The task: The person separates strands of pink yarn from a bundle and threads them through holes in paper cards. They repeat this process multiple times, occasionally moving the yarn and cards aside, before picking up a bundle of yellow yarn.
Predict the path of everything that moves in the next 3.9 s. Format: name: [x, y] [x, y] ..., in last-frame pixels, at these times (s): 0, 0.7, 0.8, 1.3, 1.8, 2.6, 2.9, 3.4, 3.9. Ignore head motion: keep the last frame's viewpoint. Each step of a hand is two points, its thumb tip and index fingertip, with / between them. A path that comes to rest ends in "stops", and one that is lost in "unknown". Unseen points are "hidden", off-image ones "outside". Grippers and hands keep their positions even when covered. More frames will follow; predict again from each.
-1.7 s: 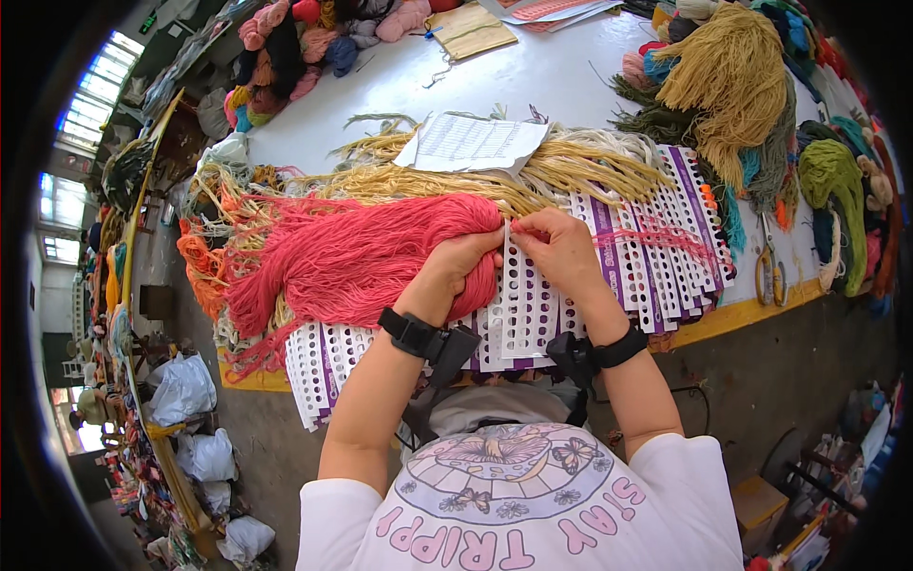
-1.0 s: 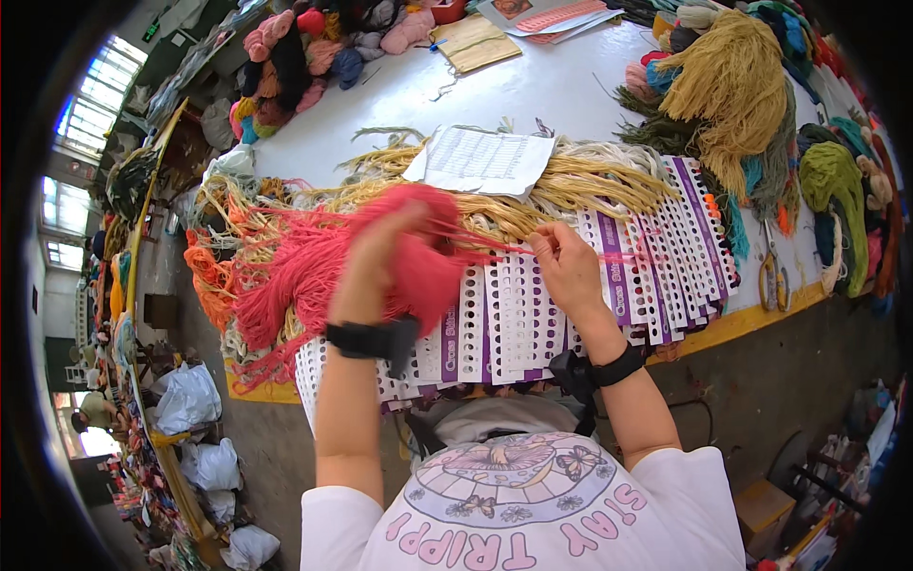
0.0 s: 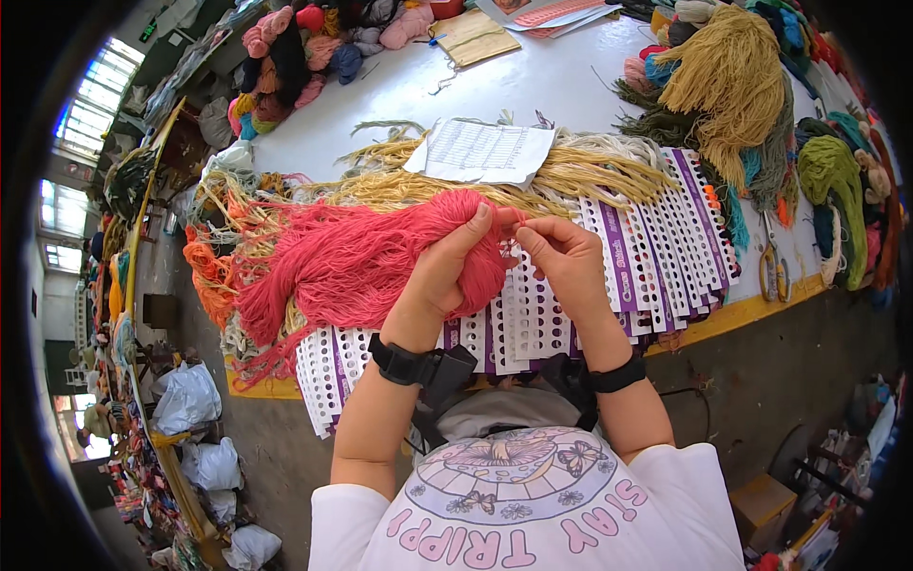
pink yarn bundle: [374, 260] [362, 243] [333, 238] [398, 254] [389, 256] [384, 253] [374, 252] [372, 240] [378, 256]
pink yarn strand: hidden [557, 234] [610, 226] [653, 243] [650, 242] [642, 243] [628, 244] hidden hidden
left hand: [481, 207]/[514, 215] [376, 198]/[403, 172] [259, 212]/[276, 181] [548, 223]/[551, 235] [526, 230]/[523, 235] [498, 212]/[517, 208] [492, 213]/[489, 221] [482, 215]/[497, 212] [497, 207]/[530, 216]
right hand: [520, 236]/[518, 231] [690, 227]/[681, 217] [804, 275]/[804, 262] [564, 221]/[547, 219] [558, 230]/[561, 226] [552, 232]/[561, 237] [555, 226]/[562, 231] [508, 248]/[504, 239] [528, 232]/[522, 233]

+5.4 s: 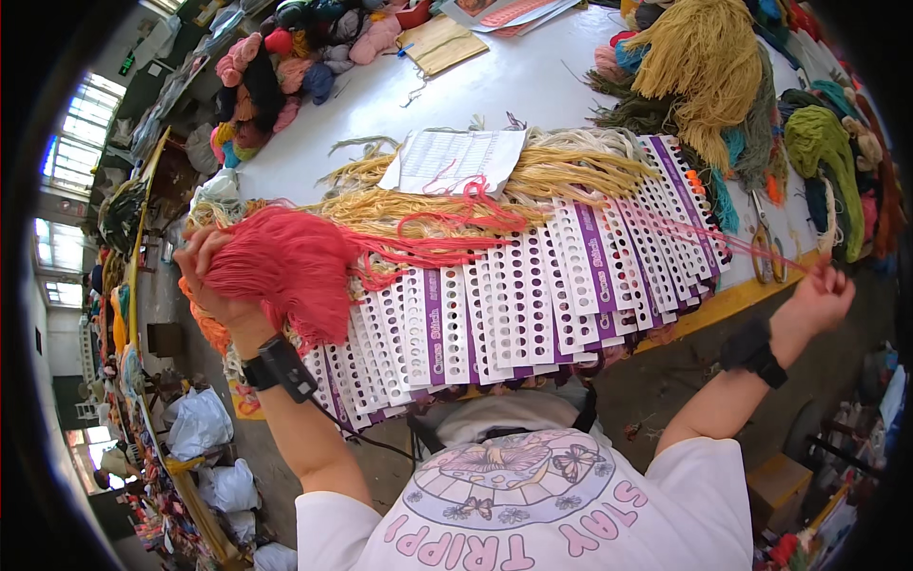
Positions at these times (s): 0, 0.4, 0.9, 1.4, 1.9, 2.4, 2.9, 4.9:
pink yarn bundle: [285, 264] [377, 269] [374, 273] [379, 264] [375, 269] [367, 278] [370, 280] [294, 265]
pink yarn strand: [699, 233] [649, 236] [648, 238] [658, 232] [626, 246] hidden hidden hidden
left hand: [191, 244]/[193, 228] [527, 232]/[532, 241] [519, 244]/[524, 250] [501, 227]/[510, 226] [401, 205]/[406, 205] [480, 220]/[511, 220] [496, 224]/[525, 221] [257, 224]/[263, 221]
right hand: [841, 271]/[832, 280] [530, 241]/[520, 231] [544, 236]/[547, 238] [543, 238]/[545, 235] [536, 230]/[542, 230] [507, 249]/[502, 242] [507, 240]/[503, 240] [874, 235]/[872, 238]

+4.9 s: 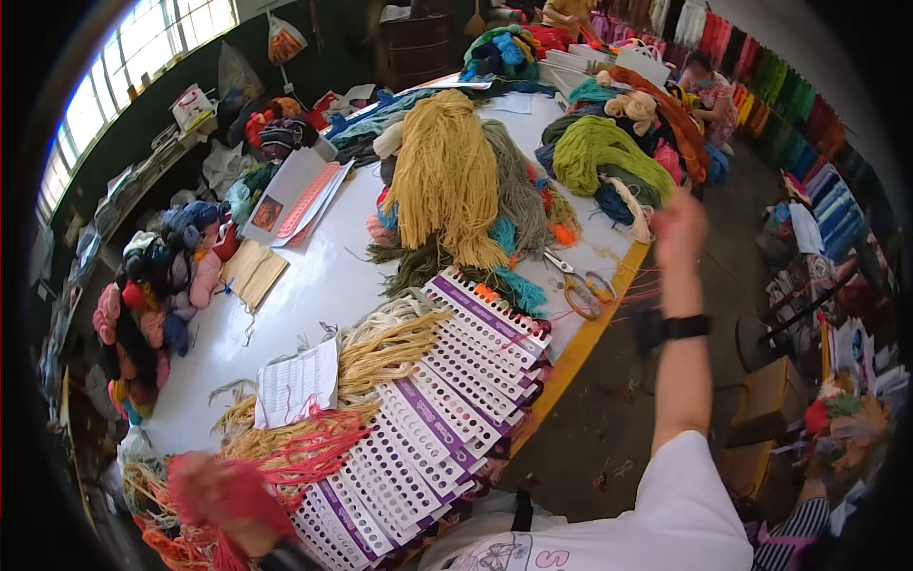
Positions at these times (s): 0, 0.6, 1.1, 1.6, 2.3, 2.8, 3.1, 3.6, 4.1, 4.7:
pink yarn bundle: [228, 497] [294, 481] [297, 477] [295, 479] [276, 480] [252, 475] [244, 484] [267, 495] [271, 492] [277, 490]
pink yarn strand: [635, 295] [483, 353] [483, 352] [477, 356] [485, 357] [341, 423] hidden hidden hidden hidden
left hand: [190, 472]/[193, 470] [373, 418]/[382, 411] [393, 403]/[393, 409] [387, 408]/[393, 413] [351, 418]/[354, 414] [197, 446]/[202, 440] [287, 430]/[296, 421] [337, 436]/[358, 420] [323, 421]/[352, 408] [325, 419]/[354, 408]
right hand: [674, 195]/[673, 199] [381, 419]/[369, 414] [395, 393]/[399, 393] [397, 401]/[398, 396] [398, 410]/[407, 406] [384, 405]/[391, 393] [366, 424]/[366, 416] [357, 434]/[354, 435] [357, 425]/[356, 425] [364, 417]/[360, 417]

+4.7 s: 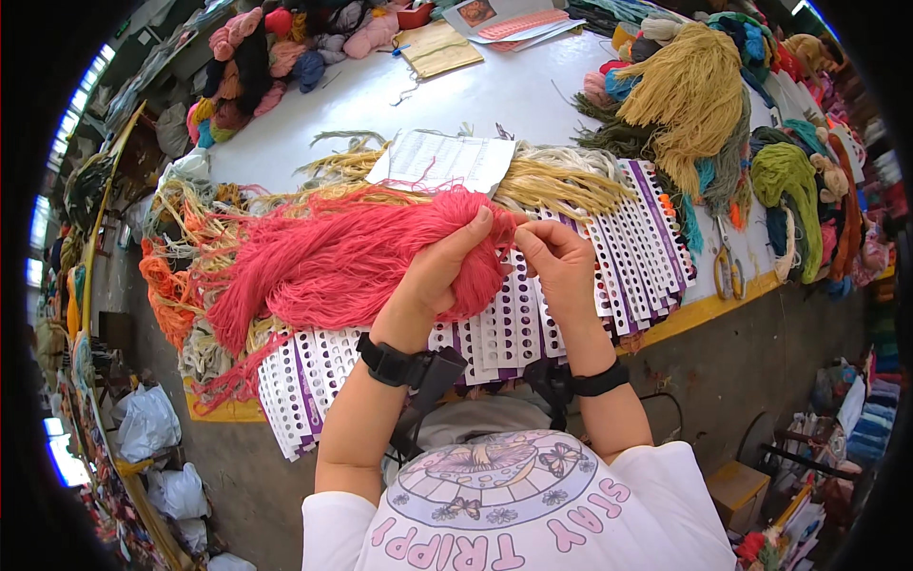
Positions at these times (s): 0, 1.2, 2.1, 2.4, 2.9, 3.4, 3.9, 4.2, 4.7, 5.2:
pink yarn bundle: [357, 263] [319, 235] [384, 259] [386, 257] [381, 255] [345, 237] [379, 252] [382, 252] [390, 250] [328, 225]
pink yarn strand: hidden [684, 262] [654, 253] [653, 252] [644, 248] [503, 234] hidden hidden hidden hidden
left hand: [483, 210]/[515, 217] [247, 184]/[260, 164] [533, 234]/[531, 243] [529, 235]/[530, 241] [509, 219]/[517, 222] [357, 177]/[361, 186] [504, 198]/[532, 210] [493, 194]/[525, 209] [508, 206]/[522, 207] [340, 151]/[355, 148]
right hand: [524, 233]/[516, 231] [792, 280]/[788, 276] [553, 230]/[552, 231] [553, 234]/[552, 232] [550, 233]/[555, 233] [550, 228]/[555, 229] [520, 228]/[512, 223] [543, 221]/[531, 220] [524, 226]/[519, 227] [724, 230]/[724, 224]

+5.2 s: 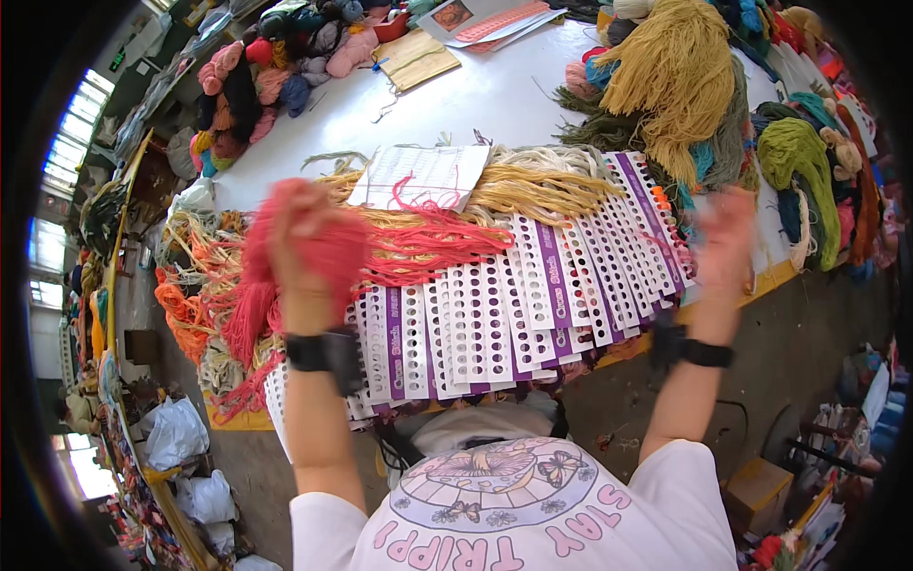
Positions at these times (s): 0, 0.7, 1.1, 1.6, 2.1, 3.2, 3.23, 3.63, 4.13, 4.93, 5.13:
pink yarn bundle: [297, 257] [300, 246] [296, 252] [372, 255] [372, 254] [376, 241] [374, 245] [328, 214] [276, 257] [310, 243] [319, 231]
pink yarn strand: [685, 250] [670, 238] [695, 254] [653, 242] [648, 242] [655, 240] [649, 238] [449, 206] hidden hidden hidden
left hand: [300, 187]/[313, 183] [227, 213]/[238, 198] [342, 173]/[354, 177] [534, 222]/[538, 228] [518, 226]/[516, 232] [503, 216]/[514, 221] [511, 221]/[519, 226] [274, 158]/[276, 162] [323, 195]/[335, 195] [362, 228]/[379, 224] [353, 235]/[369, 236]
right hand: [722, 224]/[723, 217] [736, 218]/[733, 203] [703, 212]/[700, 174] [546, 236]/[534, 192] [540, 215]/[543, 217] [533, 218]/[540, 228] [533, 215]/[541, 228] [526, 227]/[534, 220] [623, 316]/[611, 320] [548, 368]/[548, 366] [539, 356]/[540, 355]

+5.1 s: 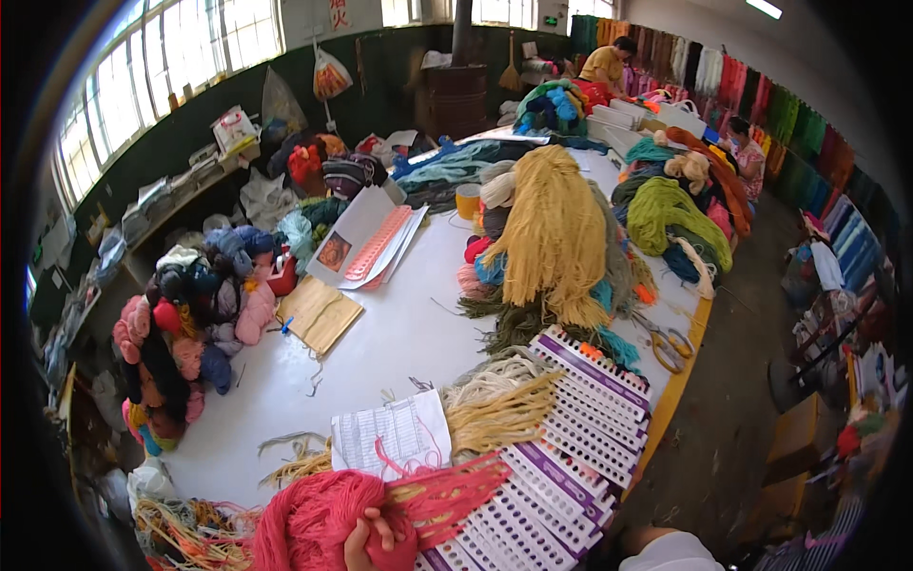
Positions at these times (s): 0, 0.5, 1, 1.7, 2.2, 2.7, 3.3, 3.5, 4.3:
pink yarn bundle: [325, 525] [334, 537] [332, 551] [436, 526] [425, 537] [434, 535] [423, 518] [419, 517] [423, 510]
pink yarn strand: hidden hidden hidden hidden hidden [518, 428] [596, 389] [595, 386] [605, 370]
left hand: [360, 518]/[375, 514] [344, 528]/[358, 520] [316, 488]/[329, 474] [505, 432]/[518, 414] [481, 446]/[508, 429] [479, 458]/[498, 449] [521, 444]/[525, 445] [513, 443]/[517, 446] [518, 425]/[521, 427]
right hand: [554, 516]/[553, 515] [562, 500]/[562, 496] [652, 426]/[636, 432] [519, 438]/[512, 440] [520, 438]/[509, 441] [544, 411]/[534, 416] [533, 444]/[514, 442] [526, 448]/[518, 441] [547, 408]/[544, 407]

